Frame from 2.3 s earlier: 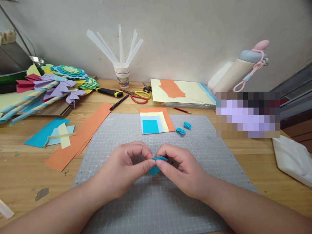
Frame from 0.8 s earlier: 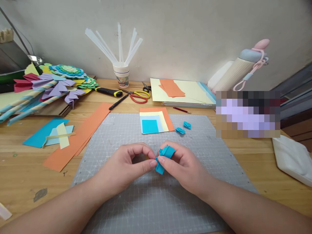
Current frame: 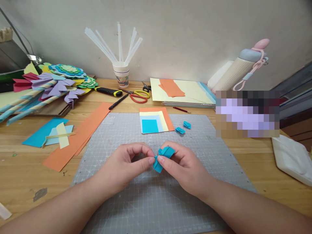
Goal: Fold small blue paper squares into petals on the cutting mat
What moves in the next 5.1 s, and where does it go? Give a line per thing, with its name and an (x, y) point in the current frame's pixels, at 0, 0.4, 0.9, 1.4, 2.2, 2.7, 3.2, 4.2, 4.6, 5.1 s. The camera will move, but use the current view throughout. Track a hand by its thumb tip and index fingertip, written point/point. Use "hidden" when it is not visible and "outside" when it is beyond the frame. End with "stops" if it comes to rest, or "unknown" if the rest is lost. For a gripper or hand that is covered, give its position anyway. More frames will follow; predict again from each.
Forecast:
folded blue paper piece: (162, 158) (162, 159) (161, 157) (159, 158) (158, 161) (160, 152) (159, 155) (160, 159) (159, 161) (159, 162)
left hand: (160, 158)/(158, 163) (159, 158)/(155, 165) (160, 163)/(158, 169) (158, 164)/(155, 170) (152, 166)/(150, 171) (158, 155)/(157, 162) (162, 157)/(157, 161) (161, 158)/(157, 169) (159, 160)/(156, 172) (161, 160)/(156, 163)
right hand: (161, 157)/(172, 164) (161, 162)/(172, 168) (161, 163)/(167, 169) (160, 165)/(166, 172) (161, 169)/(169, 176) (153, 163)/(158, 167) (161, 159)/(162, 167) (160, 162)/(164, 170) (162, 157)/(167, 164) (159, 162)/(166, 167)

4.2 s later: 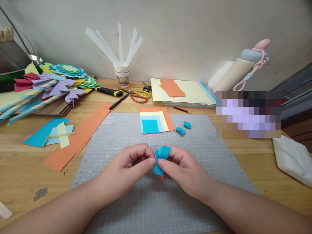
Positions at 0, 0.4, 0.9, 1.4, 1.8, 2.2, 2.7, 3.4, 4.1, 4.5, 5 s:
folded blue paper piece: (161, 159) (160, 161) (160, 162) (161, 156) (162, 157) (162, 159) (161, 159) (160, 160) (160, 165) (159, 171) (160, 169)
left hand: (161, 158)/(158, 169) (160, 160)/(156, 172) (161, 160)/(157, 163) (161, 155)/(161, 160) (163, 160)/(160, 161) (163, 163)/(158, 163) (163, 164)/(159, 165) (161, 163)/(156, 166) (160, 159)/(154, 169) (159, 165)/(155, 173) (159, 163)/(155, 170)
right hand: (160, 162)/(165, 170) (162, 157)/(168, 164) (159, 162)/(167, 167) (161, 158)/(166, 164) (162, 158)/(166, 164) (163, 162)/(169, 169) (163, 164)/(168, 169) (162, 164)/(170, 170) (160, 164)/(169, 173) (158, 169)/(169, 174) (159, 166)/(169, 174)

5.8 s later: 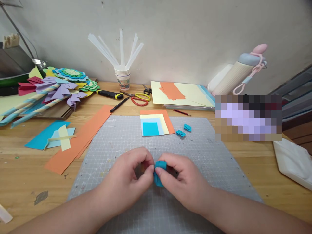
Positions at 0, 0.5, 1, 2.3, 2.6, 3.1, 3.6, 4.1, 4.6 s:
folded blue paper piece: (159, 171) (161, 166) (161, 167) (159, 173) (158, 173) (154, 174) (159, 157) (161, 165) (159, 162)
left hand: (156, 168)/(155, 174) (162, 160)/(160, 166) (161, 159)/(158, 166) (159, 161)/(153, 175) (160, 161)/(153, 176) (157, 163)/(150, 177) (156, 158)/(153, 163) (153, 163)/(154, 168) (157, 158)/(157, 165)
right hand: (161, 170)/(171, 179) (161, 161)/(169, 171) (163, 162)/(166, 173) (158, 166)/(166, 177) (157, 167)/(165, 177) (159, 168)/(166, 179) (163, 156)/(164, 165) (163, 166)/(164, 170) (163, 161)/(166, 166)

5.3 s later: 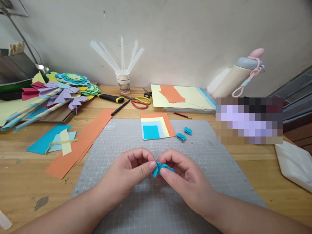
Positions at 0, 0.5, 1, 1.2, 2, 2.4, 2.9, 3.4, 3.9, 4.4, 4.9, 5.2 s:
folded blue paper piece: (160, 169) (158, 172) (158, 177) (153, 177) (155, 164) (155, 165) (155, 163) (151, 166) (150, 167) (149, 170) (151, 173) (151, 167)
left hand: (164, 162)/(158, 169) (163, 161)/(156, 168) (162, 169)/(155, 171) (162, 168)/(155, 170) (162, 163)/(155, 169) (161, 163)/(156, 165) (160, 162)/(156, 165) (160, 166)/(155, 169) (160, 166)/(156, 170) (160, 171)/(156, 174) (159, 171)/(155, 176) (159, 164)/(153, 168)
right hand: (163, 169)/(165, 172) (161, 172)/(166, 178) (162, 168)/(165, 176) (161, 170)/(166, 178) (162, 163)/(165, 170) (162, 164)/(166, 169) (162, 162)/(164, 169) (161, 166)/(165, 172) (162, 169)/(170, 177) (161, 171)/(170, 180) (161, 170)/(170, 179) (163, 169)/(168, 176)

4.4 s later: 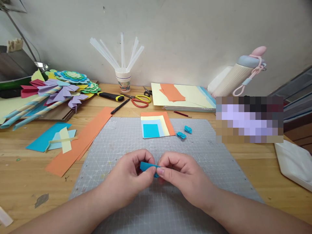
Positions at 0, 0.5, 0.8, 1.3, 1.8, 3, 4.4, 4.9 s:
folded blue paper piece: (149, 168) (150, 171) (151, 165) (153, 169) (155, 171) (155, 162) (151, 170) (149, 168)
left hand: (160, 169)/(156, 172) (159, 169)/(154, 174) (158, 162)/(153, 167) (160, 168)/(158, 171) (161, 165)/(157, 170) (153, 152)/(151, 162) (154, 167)/(154, 171) (157, 167)/(156, 172)
right hand: (161, 169)/(170, 178) (161, 168)/(170, 177) (162, 167)/(167, 174) (162, 167)/(166, 173) (163, 165)/(166, 171) (164, 165)/(166, 173) (164, 170)/(164, 176) (157, 171)/(164, 169)

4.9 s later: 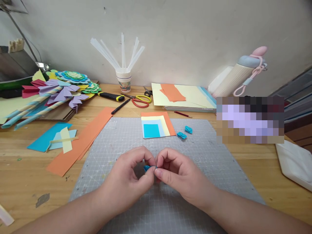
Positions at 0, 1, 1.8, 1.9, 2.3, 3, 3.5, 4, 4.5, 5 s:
folded blue paper piece: (150, 168) (159, 168) (159, 156) (160, 158) (161, 159) (160, 160) stops
left hand: (158, 167)/(157, 172) (162, 162)/(158, 167) (162, 159)/(157, 162) (163, 160)/(158, 165) (166, 160)/(157, 167) (163, 159)/(154, 169) (163, 163)/(154, 172) (165, 164)/(156, 171) stops
right hand: (158, 171)/(165, 169) (162, 164)/(165, 163) (164, 158)/(166, 165) (165, 159)/(168, 166) (165, 161)/(173, 169) (165, 162)/(174, 169) (164, 164)/(172, 172) (165, 163)/(175, 171) (164, 163)/(175, 171) (164, 164)/(173, 173)

